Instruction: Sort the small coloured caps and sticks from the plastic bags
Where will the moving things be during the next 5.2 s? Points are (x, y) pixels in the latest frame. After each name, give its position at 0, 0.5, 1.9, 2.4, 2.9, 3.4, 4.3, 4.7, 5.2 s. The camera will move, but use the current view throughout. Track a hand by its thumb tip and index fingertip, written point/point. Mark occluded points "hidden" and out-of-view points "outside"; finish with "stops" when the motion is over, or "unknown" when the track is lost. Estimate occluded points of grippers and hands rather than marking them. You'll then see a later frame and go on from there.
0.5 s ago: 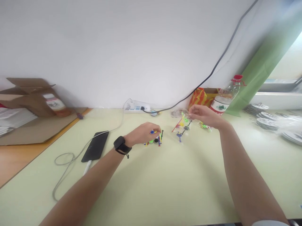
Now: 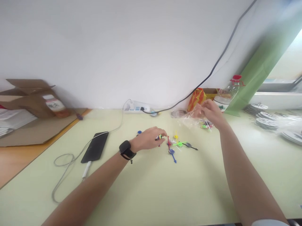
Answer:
clear plastic bag: (191, 117) (180, 114) stops
red cap: (169, 144) hidden hidden (182, 149) (181, 136) (176, 128) (167, 124) (166, 129) (165, 134)
red arrow stick: (168, 143) hidden hidden hidden (183, 136) (180, 128) (169, 121) (176, 134) (176, 134)
yellow cap: (176, 137) (176, 137) (176, 137) (176, 137) (176, 137) (176, 137) (176, 137) (176, 137) (190, 141)
yellow arrow stick: (176, 136) (176, 136) (176, 136) (176, 136) (176, 136) (176, 136) (176, 136) (182, 138) (189, 140)
white cap: (173, 142) (173, 142) (173, 142) (187, 151) (184, 141) (182, 143) stops
white arrow stick: hidden hidden (190, 157) (190, 155) (184, 142) (180, 144) stops
left hand: (165, 139)/(167, 138) (174, 145)/(175, 144) (184, 154)/(182, 157) (186, 146)/(182, 150) (189, 139)/(182, 139) (183, 133)/(178, 129) (170, 129)/(169, 130) (171, 137)/(171, 138) (166, 136)/(166, 136)

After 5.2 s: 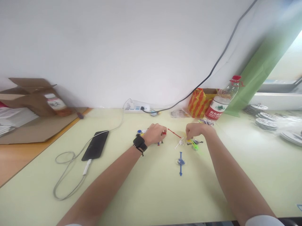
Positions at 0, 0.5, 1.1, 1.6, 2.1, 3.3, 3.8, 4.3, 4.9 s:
yellow cap: (189, 141) (187, 129) (170, 123) hidden hidden (170, 134) stops
yellow arrow stick: (188, 139) (187, 127) (171, 121) (172, 124) (174, 133) stops
white cap: (181, 143) (181, 143) (181, 143) (181, 143) (181, 143) (171, 118) (169, 121) (172, 142) (167, 140)
white arrow stick: (179, 143) (179, 143) (179, 143) (179, 143) (179, 143) (172, 116) (170, 120) (178, 128) (174, 132)
left hand: (166, 135)/(165, 136) (165, 136)/(165, 136) (172, 126)/(173, 123) (171, 132)/(171, 132) (169, 135)/(170, 137) (169, 123)/(172, 114) (169, 125)/(172, 123) (171, 144)/(173, 145) (169, 140)/(168, 137)
right hand: (190, 141)/(191, 139) (186, 128)/(188, 129) (171, 124)/(171, 123) (175, 127)/(172, 125) (175, 134)/(173, 132) (168, 123)/(173, 120) (171, 124)/(171, 123) (179, 130)/(176, 129) (176, 135)/(174, 133)

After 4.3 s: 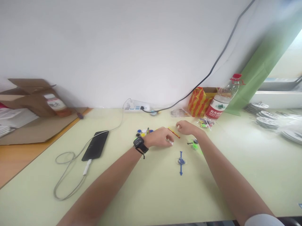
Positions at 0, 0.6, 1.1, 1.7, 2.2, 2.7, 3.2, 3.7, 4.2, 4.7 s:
white cap: (171, 142) (166, 139) (166, 137) stops
white arrow stick: (178, 127) (174, 131) (176, 135) stops
blue cap: (181, 161) (181, 161) (181, 161) (182, 161) (165, 118) (167, 120) (175, 138) (172, 137) stops
blue arrow stick: (181, 163) (181, 163) (181, 163) (182, 167) (166, 118) (168, 121) (179, 126) (176, 134) stops
green cap: (194, 146) (194, 146) (194, 146) (194, 146) (194, 146) (194, 146) (194, 146) (194, 146) (194, 146) (180, 135)
green arrow stick: (196, 148) (196, 148) (196, 148) (196, 148) (196, 148) (196, 148) (196, 148) (196, 148) (194, 144) (180, 137)
left hand: (171, 144)/(172, 144) (169, 139)/(168, 136) (168, 136)/(168, 135) (187, 168)/(187, 164) (166, 116)/(165, 118) (170, 120)/(167, 120) (176, 140)/(177, 140) (175, 140)/(175, 135) (173, 135)/(174, 131) (174, 131)/(173, 129)
right hand: (179, 130)/(176, 128) (176, 134)/(174, 133) (173, 134)/(171, 133) (179, 128)/(178, 127) (168, 121)/(166, 117) (169, 123)/(168, 122) (180, 129)/(178, 128) (174, 134)/(174, 133) (189, 141)/(195, 139) (180, 130)/(183, 132)

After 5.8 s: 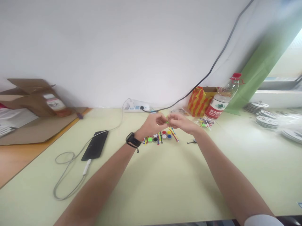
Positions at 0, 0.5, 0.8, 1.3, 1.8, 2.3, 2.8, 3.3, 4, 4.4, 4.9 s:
green cap: (168, 121) (171, 136) (172, 145) (166, 143) (165, 140) stops
green arrow stick: (168, 120) (171, 120) (178, 134) stops
black cap: (195, 141) (195, 141) (195, 141) (199, 140) (201, 136) (194, 125) (188, 122) (187, 122) (185, 120) (171, 117) (170, 119)
black arrow stick: (193, 142) (193, 142) (193, 142) (199, 140) (201, 137) (193, 125) (188, 122) (186, 122) (184, 119) (171, 115) (171, 119)
left hand: (170, 126)/(167, 124) (171, 132)/(167, 131) (172, 149)/(173, 150) (167, 144)/(167, 137) (167, 141)/(167, 135) (166, 135)/(168, 133) (160, 128)/(161, 130) (158, 128)/(161, 127) (157, 126)/(161, 125) (173, 122)/(172, 115) (171, 124)/(172, 119)
right hand: (170, 125)/(169, 124) (174, 126)/(172, 126) (180, 132)/(178, 131) (199, 143)/(198, 141) (203, 140)/(201, 138) (191, 130)/(195, 128) (186, 122)/(187, 122) (187, 124)/(187, 122) (185, 121)/(186, 120) (172, 119)/(172, 120) (171, 123)/(172, 121)

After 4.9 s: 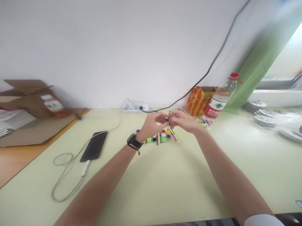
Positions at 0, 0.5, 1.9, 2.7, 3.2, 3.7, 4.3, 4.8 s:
clear plastic bag: (204, 122) (204, 122) (204, 122) (198, 128) (195, 130) (197, 125) (211, 109) (194, 109)
black cap: (168, 119) (175, 140) hidden (168, 140) stops
black arrow stick: (169, 119) (181, 127) (174, 139) stops
left hand: (169, 124)/(171, 119) (177, 144)/(178, 143) unknown
right hand: (170, 123)/(170, 121) (178, 129)/(177, 127) (172, 137)/(171, 133) unknown

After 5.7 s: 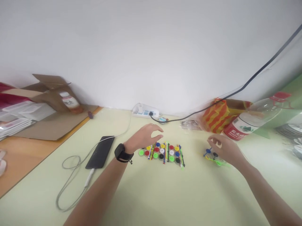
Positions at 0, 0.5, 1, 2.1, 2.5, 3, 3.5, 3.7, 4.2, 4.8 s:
yellow cap: (209, 157) (212, 158) (217, 159) (197, 150) (194, 153) (190, 153) (188, 150) (188, 150) hidden hidden
yellow arrow stick: (209, 158) (213, 159) (217, 160) (198, 151) (196, 152) (203, 157) stops
blue cap: (208, 151) (208, 151) hidden hidden hidden (207, 151) (216, 150) (201, 148) (197, 158) hidden
blue arrow stick: (207, 152) (207, 152) hidden hidden hidden (208, 153) (212, 149) (203, 151) (209, 148) (210, 156)
left hand: (162, 136)/(163, 133) (164, 135)/(167, 134) (178, 150)/(181, 145) (197, 153)/(203, 152) (194, 158)/(194, 157) (189, 156)/(190, 157) (190, 153)/(193, 149) (198, 154)/(202, 146) (200, 163)/(200, 162) (197, 164)/(196, 162)
right hand: (209, 142)/(208, 141) (211, 158)/(210, 156) (212, 161)/(215, 160) (200, 152)/(196, 149) (196, 156)/(195, 153) (212, 153)/(204, 147) (211, 150)/(209, 149) (204, 152)/(203, 150) (208, 151)/(202, 146) (225, 156)/(225, 156)

